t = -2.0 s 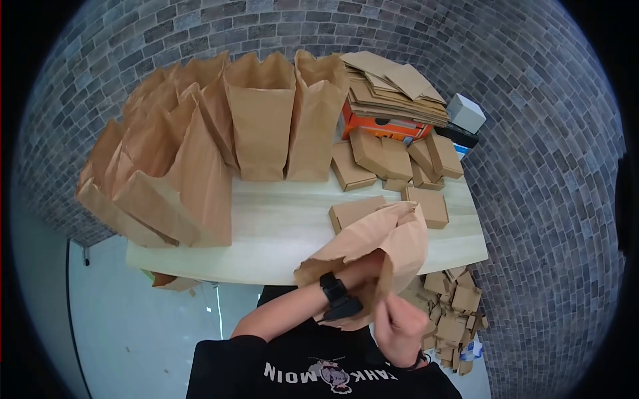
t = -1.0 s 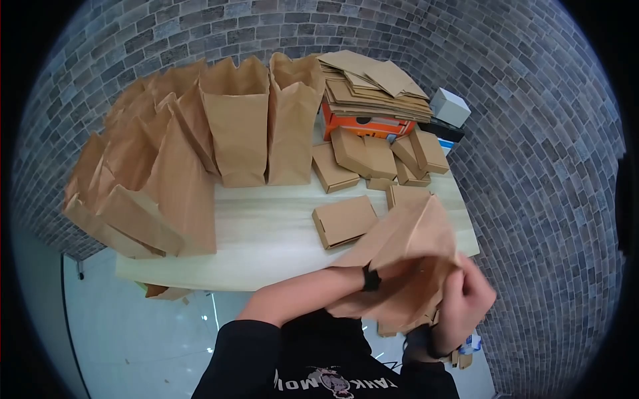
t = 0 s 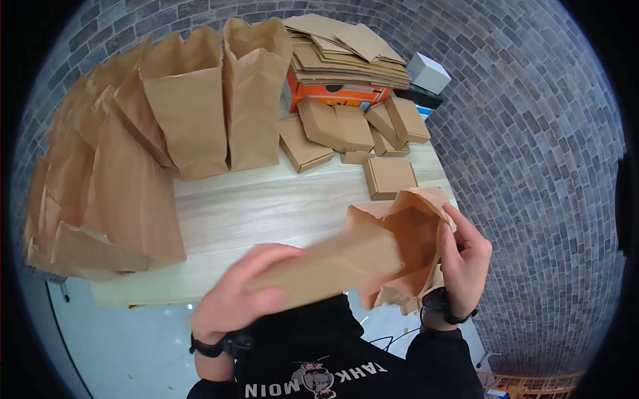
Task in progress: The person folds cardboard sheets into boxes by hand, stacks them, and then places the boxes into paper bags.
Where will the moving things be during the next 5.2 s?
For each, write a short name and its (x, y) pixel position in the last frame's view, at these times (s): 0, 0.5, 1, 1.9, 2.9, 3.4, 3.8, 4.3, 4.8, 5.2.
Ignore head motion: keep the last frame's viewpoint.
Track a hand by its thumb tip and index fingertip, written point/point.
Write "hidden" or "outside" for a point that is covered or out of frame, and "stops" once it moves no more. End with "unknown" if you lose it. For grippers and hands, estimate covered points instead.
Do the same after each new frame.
brown paper bag: (404, 244) (409, 249) (451, 239) (442, 230) (174, 202) (175, 192) (181, 181) stops
small cardboard box: (324, 267) (403, 249) (445, 242) hidden hidden hidden hidden hidden hidden hidden
brown paper bag: (363, 41) (363, 41) (363, 41) (363, 41) (363, 41) (363, 41) (363, 41) (366, 35) (379, 34) (427, 85)
left hand: (281, 287)/(291, 247) (359, 229)/(351, 217) (389, 194)/(398, 172) (414, 255)/(429, 221) (191, 274)/(150, 252) (201, 273)/(182, 264) (224, 292)/(223, 296) (240, 279)/(239, 277) (240, 276)/(241, 274) (287, 253)/(291, 250)
right hand: (447, 228)/(449, 207) (467, 233)/(466, 212) (501, 238)/(500, 218) (493, 210)/(485, 193) (300, 220)/(313, 145) (228, 254)/(239, 202) (333, 158)/(330, 148) (356, 47)/(371, 39) (370, 45)/(372, 43) (474, 117)/(471, 107)

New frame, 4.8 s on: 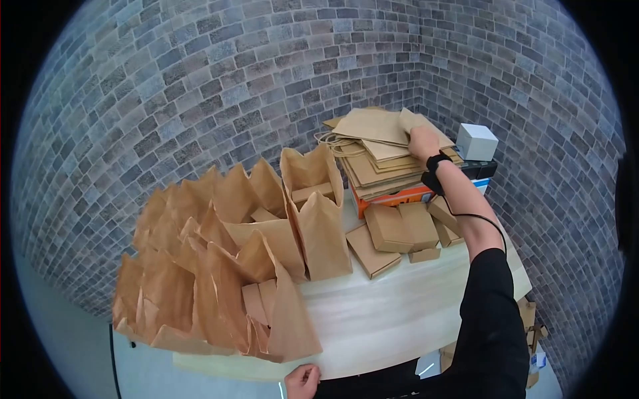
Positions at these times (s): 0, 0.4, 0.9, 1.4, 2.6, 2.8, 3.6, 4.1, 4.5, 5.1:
brown paper bag: (419, 125) (472, 176) (457, 310) (422, 314) (450, 311) (473, 311) (475, 318) (440, 309) (462, 316) (473, 324)
left hand: (315, 368)/(316, 366) (356, 353)/(360, 349) (393, 331)/(404, 323) (385, 333)/(388, 326) (408, 345)/(409, 336) (440, 364)/(444, 341) (430, 359)/(431, 335) (418, 329)/(421, 314) (417, 342)/(425, 318) (393, 234)/(367, 231)
right hand: (415, 140)/(416, 136) (520, 196)/(516, 183) (493, 319)/(498, 306) (481, 313)/(479, 306) (430, 349)/(439, 330) (442, 352)/(448, 339) (454, 343)/(464, 320) (470, 350)/(478, 320) (516, 294)/(518, 298) (513, 308)/(514, 316)

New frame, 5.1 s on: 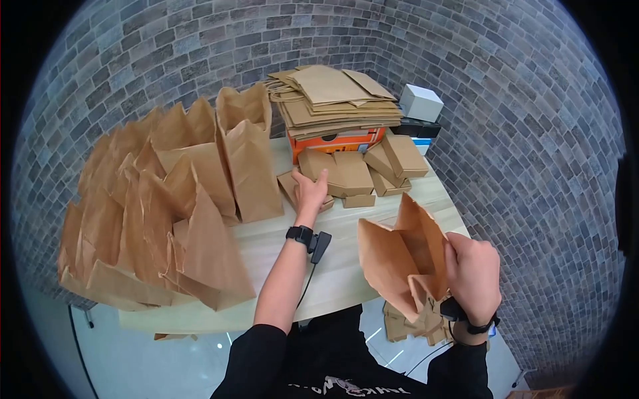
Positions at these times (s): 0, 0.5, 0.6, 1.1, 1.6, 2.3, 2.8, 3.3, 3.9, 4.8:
brown paper bag: (407, 257) (409, 265) (400, 264) (384, 259) (399, 254) (415, 236) (405, 248) (365, 243) (378, 233) (300, 192)
small cardboard box: (319, 171) (356, 226) (367, 258) (372, 278) (381, 275) (420, 245) hidden hidden hidden hidden
small cardboard box: (298, 192) (298, 192) (298, 192) (298, 192) (304, 187) (325, 203) (391, 260) (369, 259) hidden hidden
left hand: (324, 173)/(299, 172) (315, 273)/(298, 234) (327, 296)/(323, 263) (318, 247)/(311, 229) (336, 214)/(324, 193) (316, 250)/(304, 217) (353, 265)/(347, 234) (347, 306)/(353, 293) (329, 239)/(334, 254) (294, 299)/(289, 281)
right hand: (451, 242)/(454, 252) (441, 253)/(438, 241) (446, 249)/(441, 237) (454, 249)/(447, 232) (464, 229)/(457, 219) (474, 216)/(466, 209) (470, 220)/(459, 212) (459, 213)/(448, 207) (470, 219)/(456, 218) (316, 256)/(323, 225)

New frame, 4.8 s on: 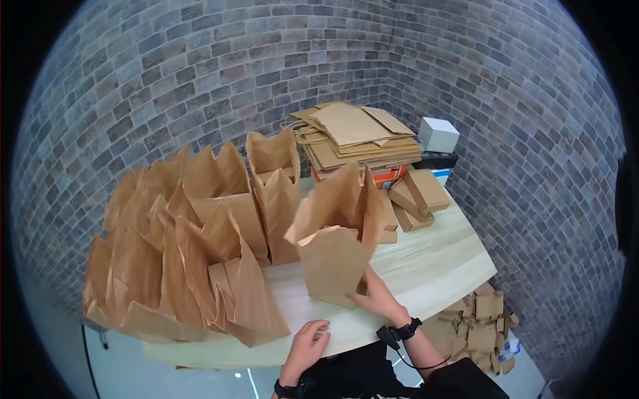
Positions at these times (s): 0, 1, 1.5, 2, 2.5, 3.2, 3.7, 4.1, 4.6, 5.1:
brown paper bag: (336, 237) (343, 212) stops
small cardboard box: (386, 214) (386, 214) (386, 214) (381, 211) (423, 286) (332, 308) (353, 312) (359, 317) stops
left hand: (329, 335)/(323, 318) (339, 286)/(327, 269) (331, 295)/(332, 291) (332, 296)/(335, 291) (356, 309)/(352, 291) (324, 322)/(308, 301) (337, 323)/(333, 299) (340, 315)/(343, 300) (342, 319)/(349, 308) (347, 317)/(354, 303)
right hand: (350, 294)/(356, 265) (367, 261)/(360, 244) (374, 254)/(366, 237) (369, 228)/(390, 213) (445, 293)/(436, 282) (372, 312)/(365, 295) (386, 318)/(381, 307) (377, 329)/(376, 316) (372, 325)/(379, 317) (354, 335)/(364, 300)

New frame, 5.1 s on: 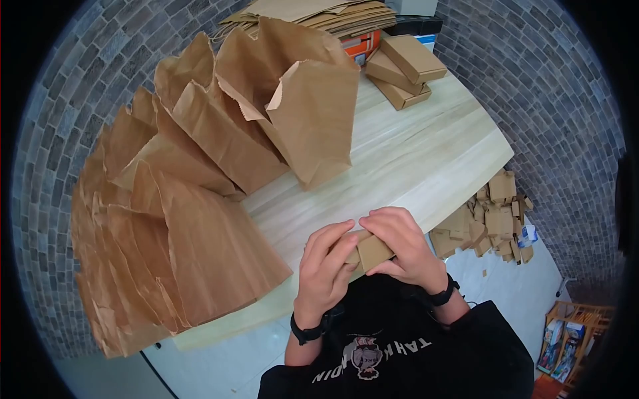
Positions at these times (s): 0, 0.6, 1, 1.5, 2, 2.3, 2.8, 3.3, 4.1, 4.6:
small cardboard box: (365, 251) (364, 236) (362, 236) (360, 237) (356, 244) (360, 241) (361, 219) (368, 226) (417, 221) (419, 214)
left hand: (348, 251)/(352, 233) (344, 227)/(352, 212) (349, 228)/(362, 219) (352, 225)/(362, 214) (377, 251)/(370, 205) (357, 263)/(351, 218) (352, 244)/(324, 204) (352, 250)/(331, 212) (341, 255)/(340, 232) (354, 255)/(351, 225)
right hand: (364, 273)/(364, 223) (375, 259)/(376, 215) (388, 247)/(378, 210) (388, 249)/(382, 209) (378, 234)/(375, 205) (379, 234)/(376, 201) (432, 214)/(420, 176) (393, 243)/(399, 187) (436, 236)/(425, 205) (437, 230)/(436, 197)

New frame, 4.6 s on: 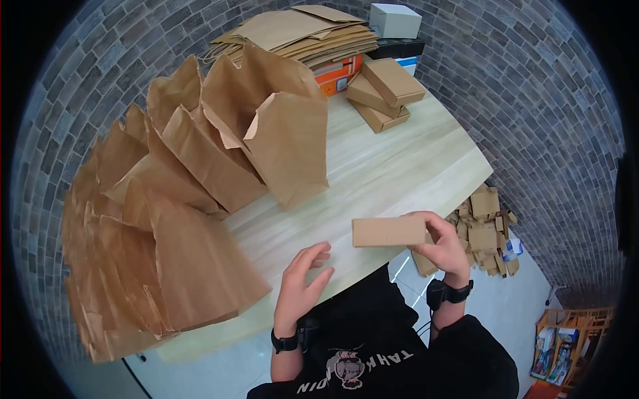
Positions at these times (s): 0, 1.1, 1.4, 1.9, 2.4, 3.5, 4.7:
small cardboard box: (391, 233) (356, 255) (328, 252) (320, 256) (316, 258) (314, 266) (299, 271)
brown paper bag: (279, 28) (279, 28) (279, 28) (281, 24) outside (398, 220) (393, 229)
left hand: (329, 272)/(326, 244) (345, 270)/(314, 225) (313, 259)/(268, 229) (303, 266)/(273, 245) (310, 275)/(278, 256) (397, 269)/(374, 230) (332, 295)/(318, 269)
right hand: (409, 248)/(408, 217) (381, 269)/(382, 210) (404, 174)/(397, 151) (338, 11)/(346, 12) outside (394, 279)/(414, 234) (419, 223)/(424, 225)

